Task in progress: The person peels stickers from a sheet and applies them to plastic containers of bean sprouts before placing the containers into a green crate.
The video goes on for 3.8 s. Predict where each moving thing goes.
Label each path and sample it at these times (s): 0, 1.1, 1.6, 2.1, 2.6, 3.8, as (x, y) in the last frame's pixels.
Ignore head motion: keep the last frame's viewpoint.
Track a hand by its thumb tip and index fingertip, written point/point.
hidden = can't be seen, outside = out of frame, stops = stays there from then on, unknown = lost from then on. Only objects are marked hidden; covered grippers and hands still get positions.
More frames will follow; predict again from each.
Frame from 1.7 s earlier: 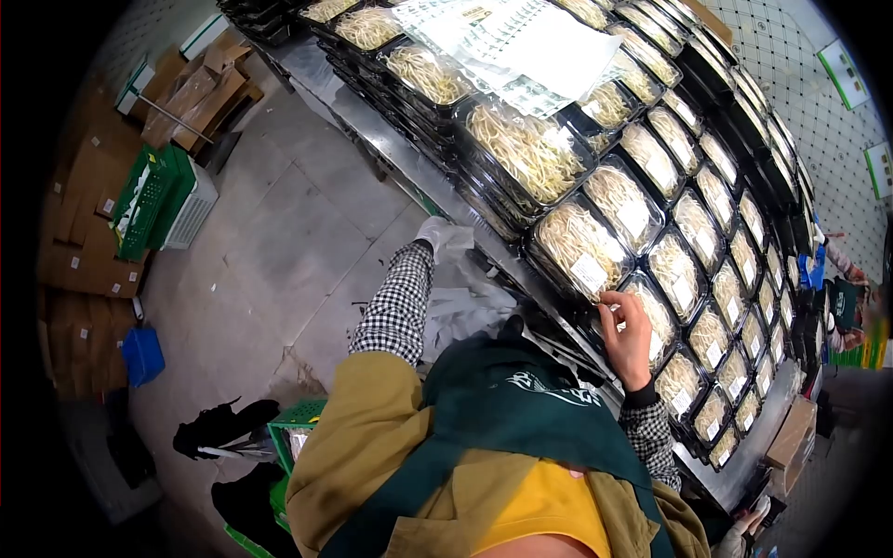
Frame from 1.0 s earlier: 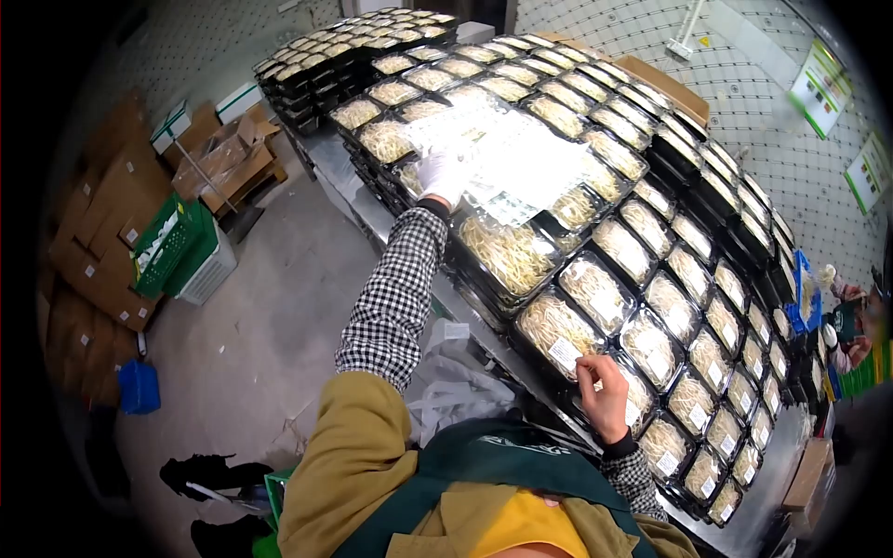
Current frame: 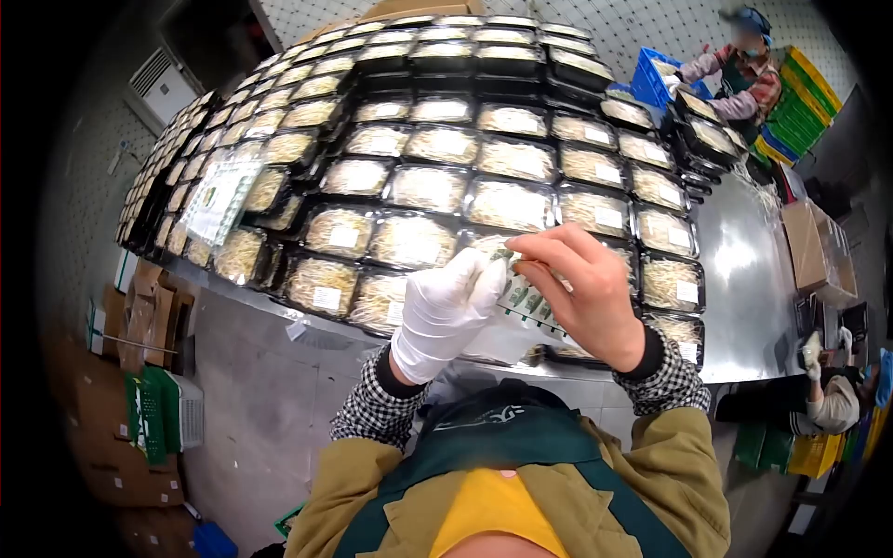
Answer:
white sheet of green stickers: (519, 304) (589, 334) (572, 317) (566, 297) (586, 271) (579, 298)
small round green sticker: hidden (650, 341) (638, 307) (629, 267) (649, 241) hidden
left hand: (500, 270)/(492, 268) (535, 279)/(531, 258) (506, 287)/(504, 267) (504, 279)/(500, 260) (545, 254)/(535, 230) (516, 261)/(518, 262)
right hand: (523, 272)/(517, 246) (706, 311)/(723, 295) (701, 268)/(713, 255) (684, 226)/(694, 216) (655, 249)/(651, 246) (636, 246)/(636, 239)

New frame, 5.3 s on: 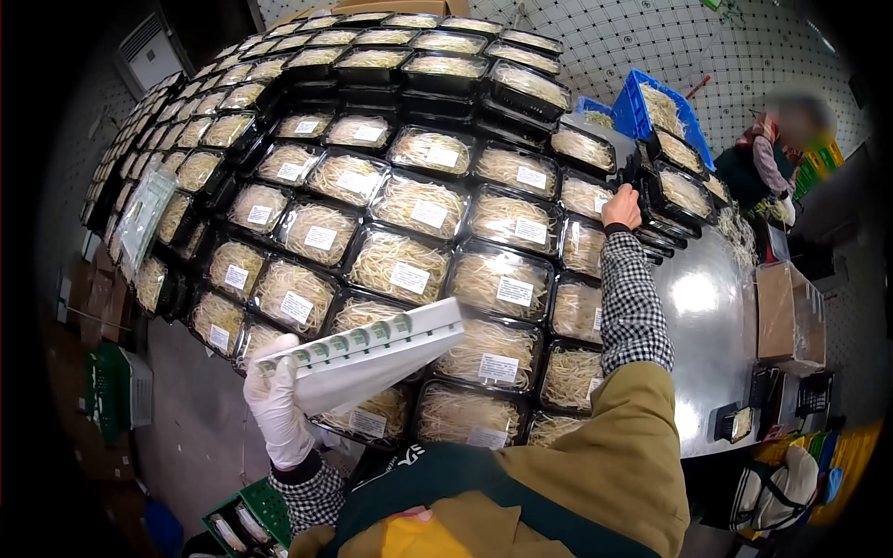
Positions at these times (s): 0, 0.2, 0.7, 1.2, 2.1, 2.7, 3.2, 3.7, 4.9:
white sheet of green stickers: (366, 360) (381, 357) (358, 392) (385, 378) (395, 384) (361, 435) (360, 446) (309, 445) (316, 503)
small round green sticker: hidden hidden hidden hidden (394, 341) (363, 393) (530, 265) hidden hidden
small round green sticker: hidden hidden hidden hidden (373, 344) (351, 391) (314, 398) (257, 402) (506, 425)
small round green sticker: hidden hidden hidden hidden (352, 347) (334, 393) (296, 398) (242, 404) hidden
left hand: (286, 357)/(282, 343) (310, 349)/(307, 330) (296, 365)/(298, 360) (287, 350)/(294, 347) (307, 352)/(313, 347) (314, 393)/(315, 387) (275, 395)/(282, 396) (226, 403)/(232, 399) (275, 450)/(285, 452)
right hand: (611, 194)/(619, 190) (520, 240)/(503, 229) (412, 351)/(402, 319) (529, 184)/(533, 175) (536, 215)/(544, 217) (377, 399)/(366, 384) (525, 273)/(535, 262) (533, 327)/(538, 332) (496, 438)/(514, 426)

